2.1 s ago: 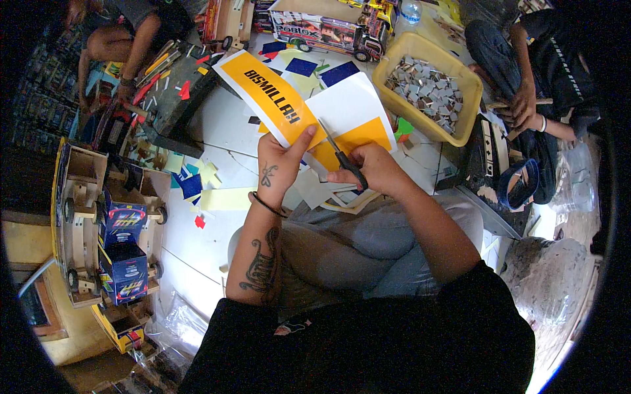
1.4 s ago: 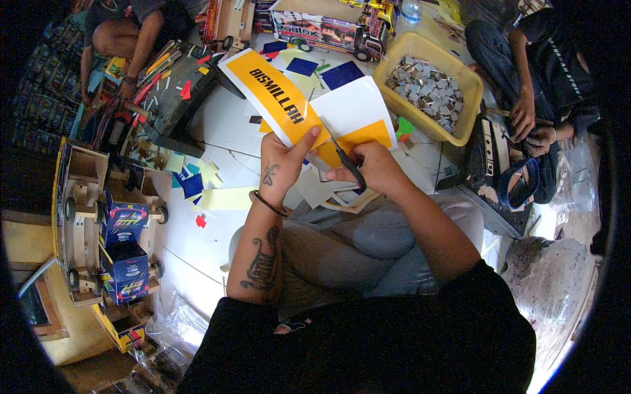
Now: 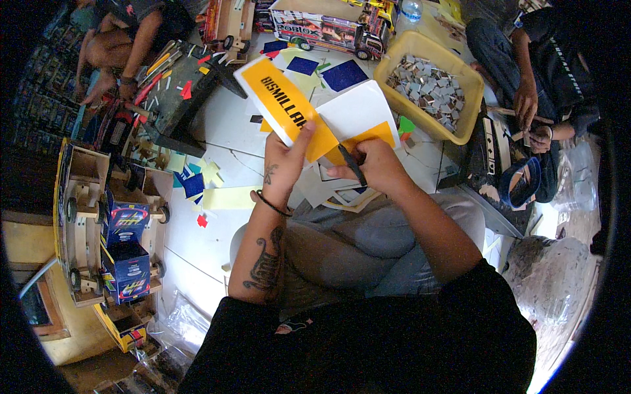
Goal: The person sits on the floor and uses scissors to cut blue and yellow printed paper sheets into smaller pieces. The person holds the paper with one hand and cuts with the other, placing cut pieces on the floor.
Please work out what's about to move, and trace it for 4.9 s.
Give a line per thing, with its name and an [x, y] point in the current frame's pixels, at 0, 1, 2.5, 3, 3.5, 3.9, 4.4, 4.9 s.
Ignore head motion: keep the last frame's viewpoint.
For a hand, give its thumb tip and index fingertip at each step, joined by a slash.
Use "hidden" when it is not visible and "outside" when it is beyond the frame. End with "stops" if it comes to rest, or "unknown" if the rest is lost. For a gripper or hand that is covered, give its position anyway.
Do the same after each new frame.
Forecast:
yellow BISMILLAH printed sheet: [286, 105] [271, 105] [279, 106] [281, 107] [298, 114] [336, 147] [326, 113] [287, 151]
black-handled scissors: [344, 153] [342, 159] [344, 163] [344, 161] [359, 136] [408, 107] [410, 116] [370, 133]
left hand: [310, 125]/[311, 125] [308, 125]/[301, 120] [313, 128]/[307, 121] [309, 125]/[301, 118] [320, 138]/[320, 134] [306, 145]/[321, 137] [239, 137]/[281, 108] [328, 140]/[309, 123]
right hand: [329, 177]/[351, 167] [326, 182]/[349, 170] [327, 178]/[350, 172] [329, 178]/[352, 173] [343, 148]/[348, 148] [387, 115]/[392, 102] [384, 119]/[394, 110] [351, 143]/[362, 123]

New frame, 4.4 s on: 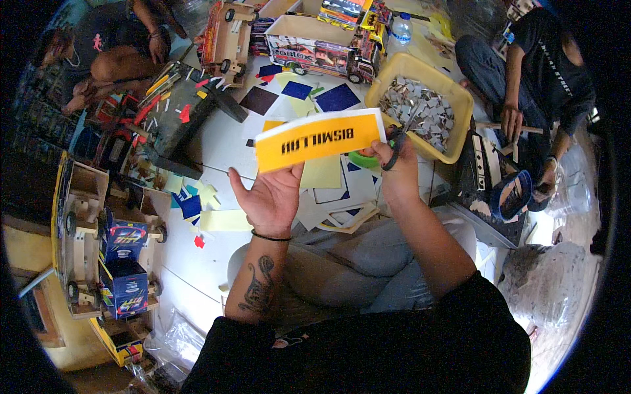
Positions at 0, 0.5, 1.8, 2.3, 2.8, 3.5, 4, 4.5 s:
yellow BISMILLAH printed sheet: [318, 140] [281, 177] [263, 180] [263, 181] [264, 180] [268, 182] stops
black-handled scissors: [399, 140] [361, 157] [334, 177] [335, 177] [336, 176] [338, 175] stops
left hand: [236, 163]/[276, 135] [320, 166]/[302, 150] [306, 155]/[306, 168] [306, 155]/[306, 168] [307, 154]/[309, 169] [312, 156]/[312, 172] [318, 159]/[318, 174] [322, 160]/[321, 174]
right hand: [374, 144]/[384, 134] [342, 168]/[354, 148] [322, 201]/[341, 198] [322, 202]/[342, 198] [321, 200]/[344, 197] [321, 198]/[344, 194] [321, 197]/[345, 192] [322, 195]/[347, 190]

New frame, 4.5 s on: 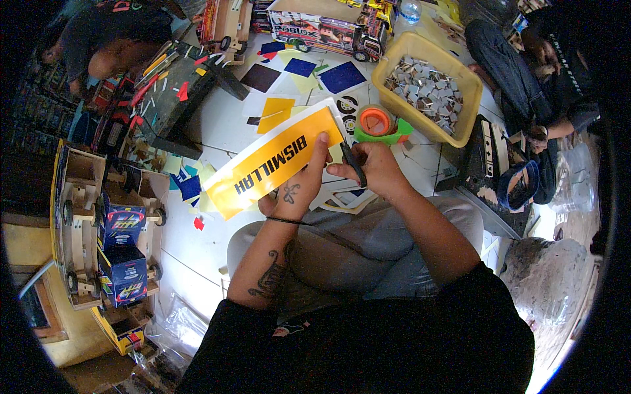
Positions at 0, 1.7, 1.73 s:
left hand: [328, 137]/[326, 151] [337, 146]/[327, 150] [337, 146]/[328, 150]

